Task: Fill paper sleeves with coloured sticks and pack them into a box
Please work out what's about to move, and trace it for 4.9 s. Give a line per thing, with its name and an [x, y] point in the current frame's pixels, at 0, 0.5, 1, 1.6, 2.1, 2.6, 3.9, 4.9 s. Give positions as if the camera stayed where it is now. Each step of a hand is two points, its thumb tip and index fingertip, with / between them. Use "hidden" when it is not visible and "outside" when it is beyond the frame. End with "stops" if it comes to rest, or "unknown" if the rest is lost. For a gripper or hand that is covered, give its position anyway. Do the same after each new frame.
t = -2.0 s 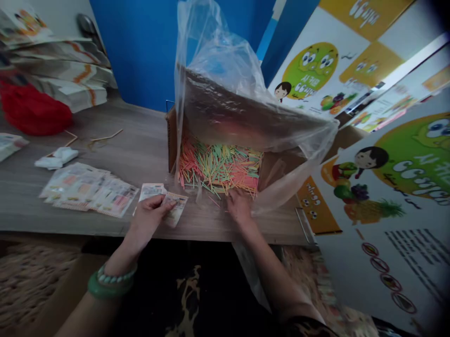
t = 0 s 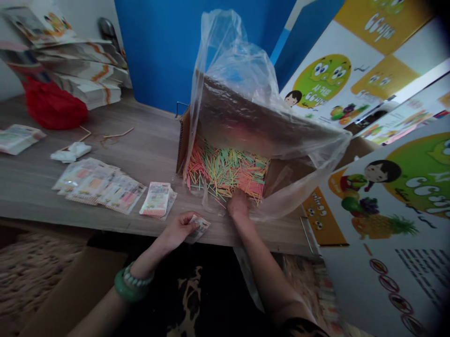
printed paper sleeve: [198, 227] [198, 227] [197, 227] [197, 228] [200, 223] [212, 202] [195, 212] [202, 214]
bunch of coloured sticks: hidden hidden hidden [226, 192] [214, 192] [212, 197] [216, 195] [207, 200]
left hand: [204, 225]/[202, 226] [202, 224]/[202, 225] [202, 225]/[202, 225] [202, 226]/[201, 226] [201, 217]/[201, 220] [211, 201]/[217, 194] [201, 206]/[195, 211] [205, 209]/[199, 215]
right hand: [234, 197]/[233, 192] [242, 194]/[239, 190] [229, 198]/[223, 196] [234, 195]/[230, 192] [208, 195]/[207, 194] [204, 199]/[198, 198] [216, 185]/[214, 187] [212, 189]/[211, 191]

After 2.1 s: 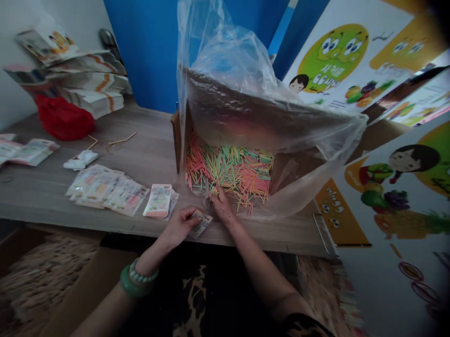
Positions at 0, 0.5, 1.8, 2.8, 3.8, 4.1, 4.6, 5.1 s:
printed paper sleeve: [201, 223] [214, 202] [196, 212] [202, 215] [207, 193] [221, 177] [209, 197] [124, 192]
bunch of coloured sticks: [216, 191] [215, 196] [216, 194] [204, 200] hidden hidden hidden hidden
left hand: [202, 217]/[202, 220] [212, 201]/[219, 194] [201, 206]/[196, 211] [204, 210]/[199, 215] [216, 190]/[213, 198] [224, 171]/[226, 173] [214, 190]/[216, 190] [134, 189]/[137, 193]
right hand: [210, 195]/[209, 194] [206, 198]/[201, 198] [216, 184]/[214, 187] [209, 189]/[208, 191] [208, 183]/[205, 185] [237, 164]/[233, 159] [212, 196]/[213, 200] [165, 201]/[169, 200]

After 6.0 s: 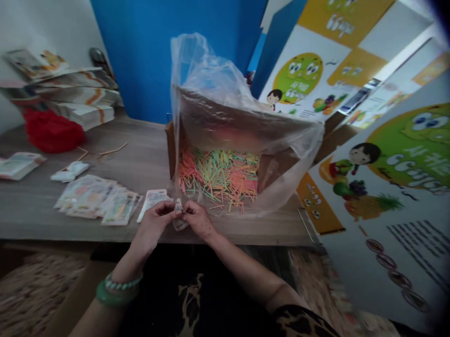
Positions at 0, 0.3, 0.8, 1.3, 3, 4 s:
printed paper sleeve: [179, 215] [203, 214] [204, 206] [203, 214] [220, 228] [208, 215]
bunch of coloured sticks: hidden hidden hidden [243, 192] [243, 186] [204, 204]
left hand: [182, 211]/[176, 207] [206, 207]/[198, 206] [207, 200]/[202, 201] [209, 209]/[207, 212] [224, 220]/[226, 224] [209, 211]/[210, 213]
right hand: [176, 214]/[184, 214] [204, 211]/[208, 213] [236, 193]/[237, 196] [239, 193]/[238, 195] [241, 185]/[242, 187] [202, 204]/[200, 208]

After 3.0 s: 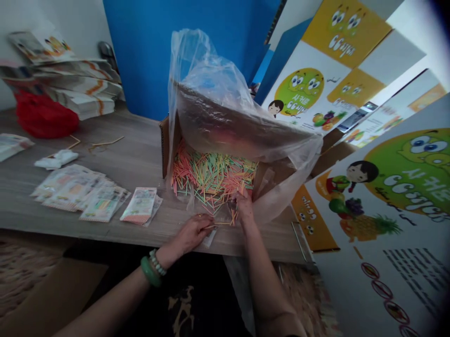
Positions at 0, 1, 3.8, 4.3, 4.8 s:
printed paper sleeve: [208, 234] [195, 217] [200, 219] [205, 216] [196, 211]
bunch of coloured sticks: [238, 192] [195, 207] hidden hidden hidden
left hand: [214, 227]/[215, 231] [198, 215]/[199, 217] [201, 211]/[205, 203] [204, 214]/[212, 209] [196, 205]/[197, 198]
right hand: [236, 191]/[236, 194] [192, 207]/[190, 210] unknown

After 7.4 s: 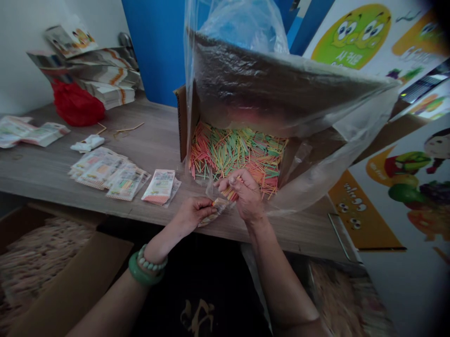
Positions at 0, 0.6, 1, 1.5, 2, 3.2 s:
printed paper sleeve: [213, 210] [216, 210] [215, 211] [215, 212] [217, 208] [231, 165]
left hand: [219, 210]/[211, 217] [225, 209]/[215, 216] [223, 208]/[216, 216] [224, 209]/[219, 214] [225, 201]/[223, 206] [233, 159]/[234, 163]
right hand: [233, 177]/[231, 182] [233, 180]/[232, 185] [233, 181]/[232, 185] [233, 180]/[233, 185] [232, 182]/[231, 187] [244, 154]/[240, 147]

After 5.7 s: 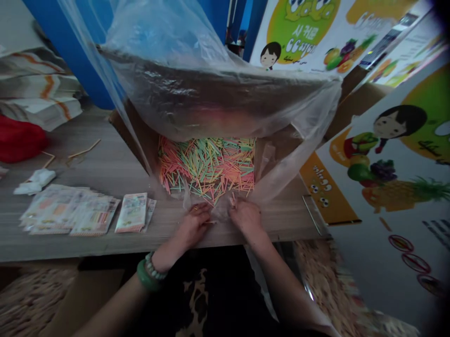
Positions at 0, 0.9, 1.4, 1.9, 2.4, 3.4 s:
bunch of coloured sticks: hidden [205, 191] [202, 195] [201, 195] [202, 200] [210, 187]

